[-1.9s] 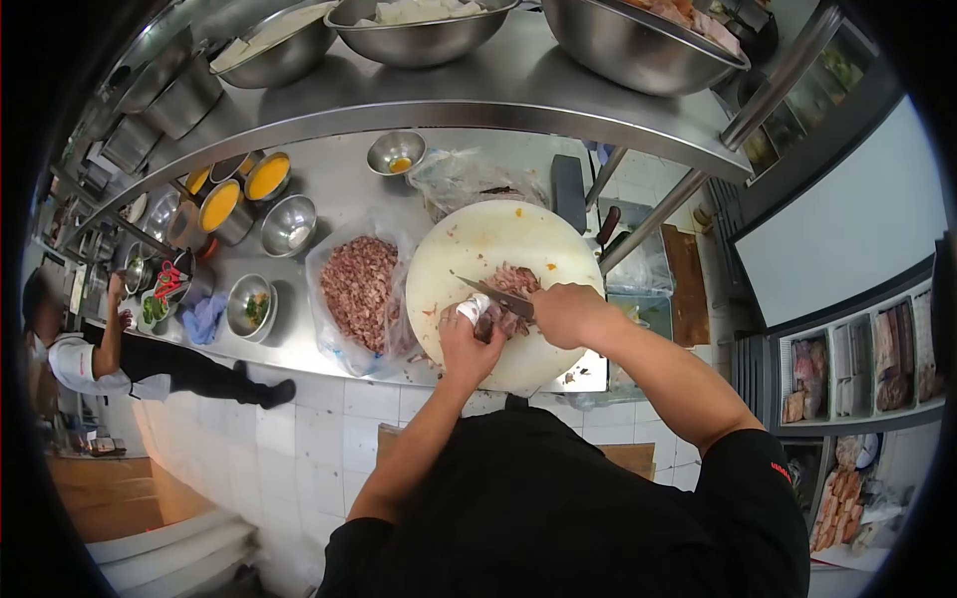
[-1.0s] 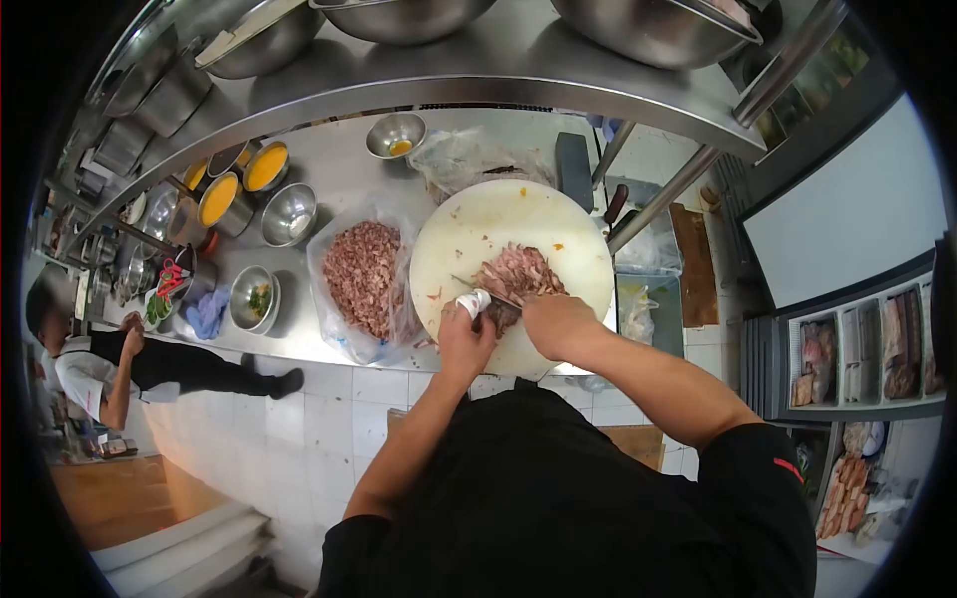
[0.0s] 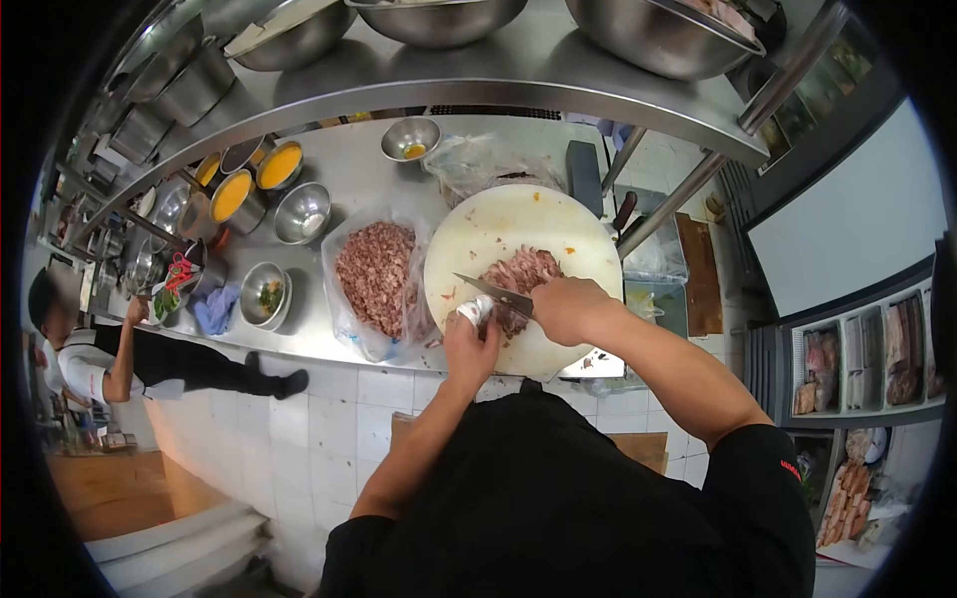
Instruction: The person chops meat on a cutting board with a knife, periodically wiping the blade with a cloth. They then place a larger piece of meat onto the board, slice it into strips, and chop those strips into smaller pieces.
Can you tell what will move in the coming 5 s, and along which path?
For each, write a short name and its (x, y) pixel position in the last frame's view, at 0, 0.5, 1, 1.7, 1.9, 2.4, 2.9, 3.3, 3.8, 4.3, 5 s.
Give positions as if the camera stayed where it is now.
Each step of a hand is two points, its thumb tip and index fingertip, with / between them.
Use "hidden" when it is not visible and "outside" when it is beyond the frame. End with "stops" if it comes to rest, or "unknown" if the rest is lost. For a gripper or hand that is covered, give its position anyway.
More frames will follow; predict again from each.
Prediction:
kitchen knife: (502, 296) (486, 298) (483, 305) (471, 316) (469, 318) (471, 323) (611, 244) (520, 279) (597, 269) (578, 281) (560, 269)
pile of meat pieces: (519, 280) (518, 279) (516, 279) (523, 283) (523, 283) (523, 283) (528, 292) (518, 306) (548, 308) (548, 298) (531, 304)
left hand: (490, 314)/(487, 300) (483, 327)/(479, 311) (480, 334)/(475, 318) (470, 337)/(471, 325) (470, 337)/(470, 327) (469, 340)/(471, 331) (515, 332)/(483, 257) (534, 336)/(498, 262) (556, 328)/(549, 279) (552, 298)/(531, 266) (528, 283)/(528, 274)
right hand: (553, 313)/(554, 310) (534, 311)/(533, 310) (532, 318)/(535, 317) (519, 328)/(518, 326) (516, 331)/(514, 329) (511, 335)/(518, 333) (619, 278)/(625, 268) (550, 317)/(550, 306) (619, 302)/(616, 283) (608, 314)/(612, 300) (590, 308)/(596, 296)

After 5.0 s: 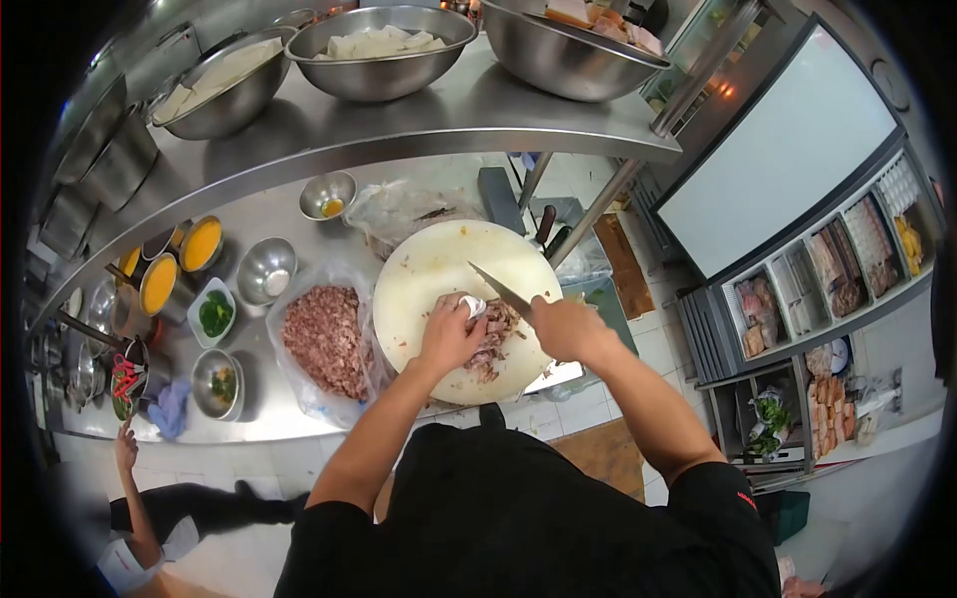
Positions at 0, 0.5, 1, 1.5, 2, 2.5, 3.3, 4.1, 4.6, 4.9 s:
kitchen knife: (508, 295) (500, 291) (489, 300) (489, 297) (488, 284) (476, 302) (474, 305) (468, 315) (455, 333) (453, 337)
left hand: (480, 315)/(477, 306) (474, 317)/(468, 304) (468, 315)/(461, 307) (464, 324)/(460, 312) (462, 322)/(451, 310) (456, 325)/(450, 315) (472, 339)/(457, 326) (459, 346)/(454, 336) (448, 351)/(442, 341) (444, 357)/(437, 346)
right hand: (546, 322)/(547, 310) (537, 311)/(537, 303) (524, 326)/(526, 318) (514, 321)/(523, 311) (516, 307)/(527, 303) (507, 322)/(518, 313) (525, 330)/(518, 324) (520, 337)/(515, 334) (496, 342)/(499, 332) (498, 347)/(498, 338)

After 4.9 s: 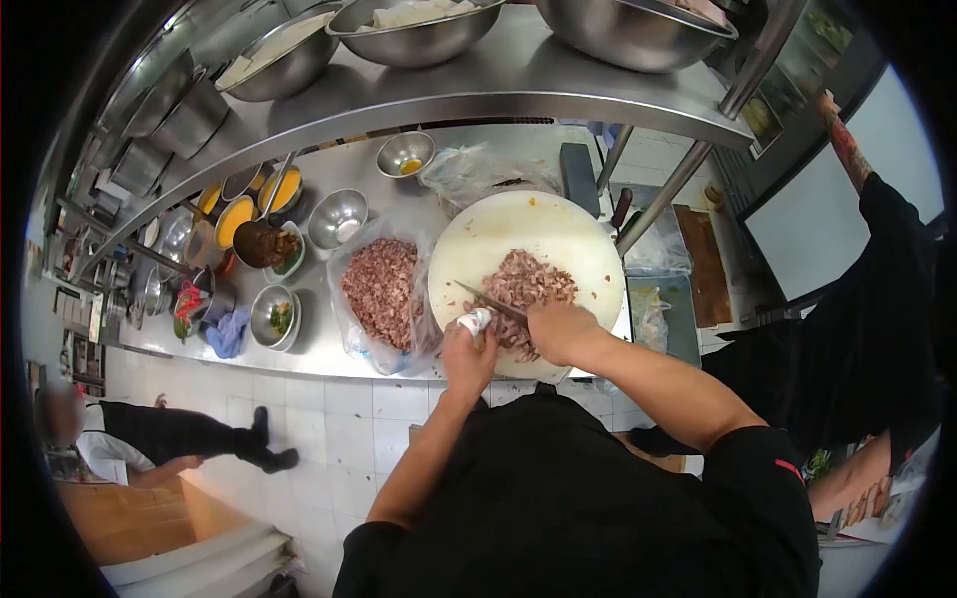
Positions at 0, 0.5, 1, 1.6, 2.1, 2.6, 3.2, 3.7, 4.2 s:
kitchen knife: (496, 305) (500, 294) (532, 260) (520, 279) (500, 291) (508, 281) (530, 286) (493, 303) (474, 310)
pile of meat pieces: (525, 296) (512, 308) (532, 294) (523, 299) (522, 291) (507, 305) (512, 301) stops
left hand: (486, 323)/(481, 312) (517, 349)/(470, 303) (526, 296)/(498, 265) (511, 316)/(495, 294) (502, 323)/(487, 302) (485, 335)/(460, 304) (502, 331)/(479, 294) (484, 335)/(472, 307) (457, 332)/(447, 312)
right hand: (539, 323)/(543, 314) (531, 311)/(544, 306) (564, 277)/(572, 270) (565, 301)/(559, 293) (544, 311)/(544, 298) (549, 305)/(553, 294) (552, 321)/(567, 313) (523, 325)/(530, 317) (508, 334)/(517, 328)

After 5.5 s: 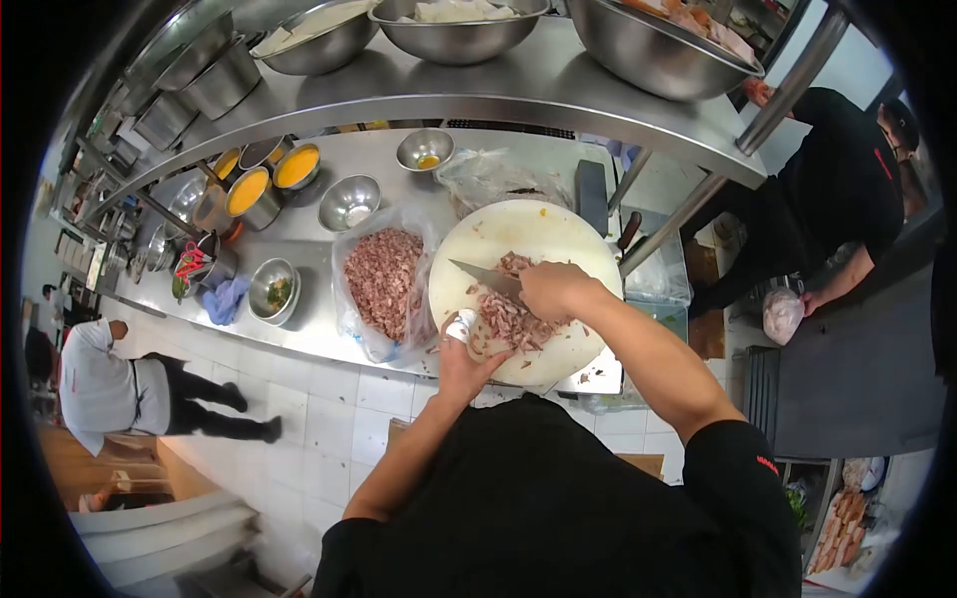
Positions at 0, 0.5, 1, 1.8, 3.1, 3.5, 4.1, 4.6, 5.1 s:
kitchen knife: (493, 280) (482, 301) (525, 240) (570, 274) (520, 279) (524, 275) (560, 264) (538, 271) (518, 272)
pile of meat pieces: (514, 309) (513, 301) (519, 301) (542, 306) (521, 308) (518, 311) (541, 306) (530, 303) (530, 303)
left hand: (503, 345)/(468, 309) (500, 361)/(463, 325) (524, 350)/(477, 286) (534, 298)/(523, 264) (480, 302)/(467, 275) (506, 317)/(485, 278) (527, 290)/(513, 263) (496, 306)/(486, 283) (486, 316)/(473, 295)
right hand: (529, 297)/(540, 299) (517, 316)/(525, 310) (556, 271)/(562, 269) (596, 307)/(604, 300) (538, 303)/(551, 291) (554, 305)/(565, 304) (589, 287)/(593, 280) (574, 299)/(573, 287) (559, 304)/(559, 300)

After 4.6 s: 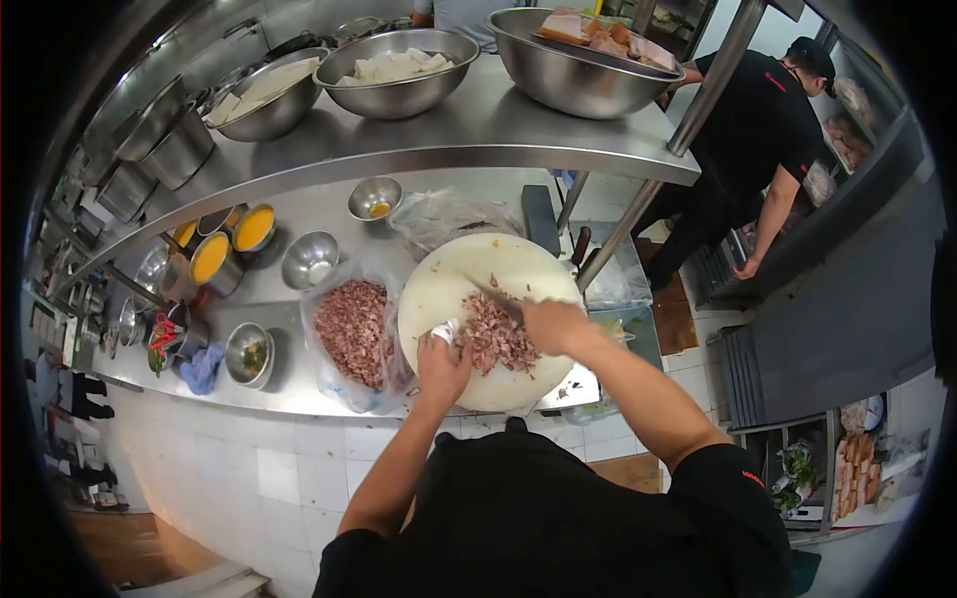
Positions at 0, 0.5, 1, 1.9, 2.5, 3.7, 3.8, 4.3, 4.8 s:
kitchen knife: (499, 300) (481, 305) (476, 320) (463, 347) (469, 310) (503, 289) (509, 284) (580, 284) (511, 293)
left hand: (465, 340)/(453, 320) (458, 351)/(442, 333) (463, 358)/(454, 341) (449, 371)/(438, 354) (478, 383)/(445, 357) (493, 372)/(452, 336) (503, 375)/(456, 329) (517, 324)/(493, 269) (491, 356)/(474, 321)
right hand: (537, 321)/(535, 310) (524, 328)/(523, 324) (523, 338)/(523, 334) (496, 361)/(504, 349) (513, 328)/(513, 315) (534, 304)/(544, 301) (541, 302)/(553, 303) (597, 305)/(604, 295) (536, 317)/(546, 316)

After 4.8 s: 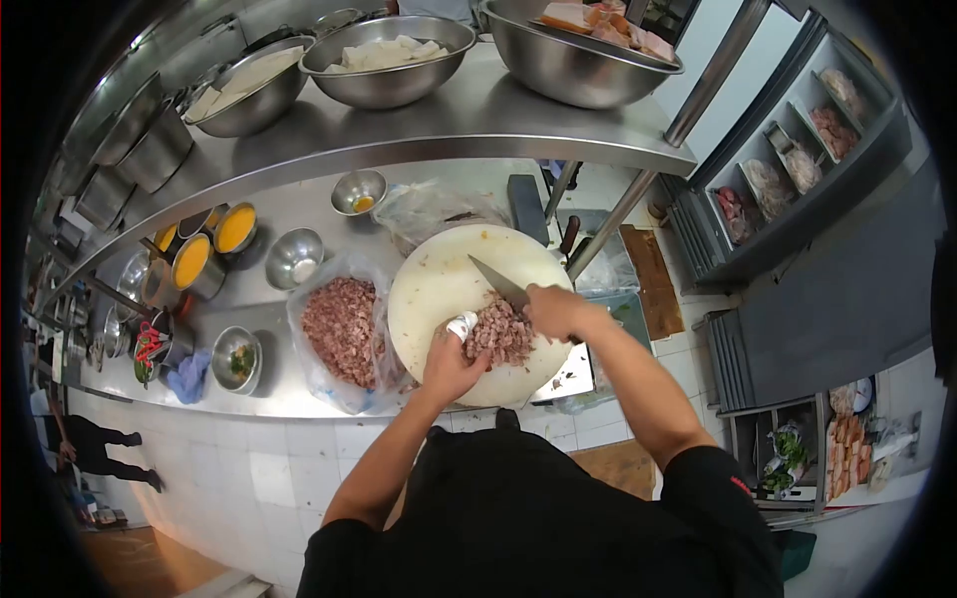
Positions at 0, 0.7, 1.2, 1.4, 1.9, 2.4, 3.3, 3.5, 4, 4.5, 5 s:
kitchen knife: (504, 286) (500, 278) (491, 291) (485, 296) (477, 294) (469, 297) (461, 321) (510, 271) (536, 289) (554, 265) (497, 309)
left hand: (485, 350)/(466, 316) (480, 347)/(466, 320) (475, 346)/(461, 322) (474, 344)/(460, 321) (471, 348)/(455, 328) (477, 357)/(454, 333) (472, 370)/(452, 352) (502, 382)/(457, 341) (503, 322)/(477, 292) (488, 328)/(467, 308) (473, 347)/(453, 326)
right hand: (531, 309)/(541, 308) (529, 306)/(539, 304) (515, 313)/(530, 311) (524, 324)/(526, 314) (520, 320)/(524, 311) (506, 313)/(512, 310) (512, 337)/(503, 334) (542, 307)/(539, 294) (568, 327)/(565, 313) (578, 298)/(578, 286) (540, 328)/(535, 311)

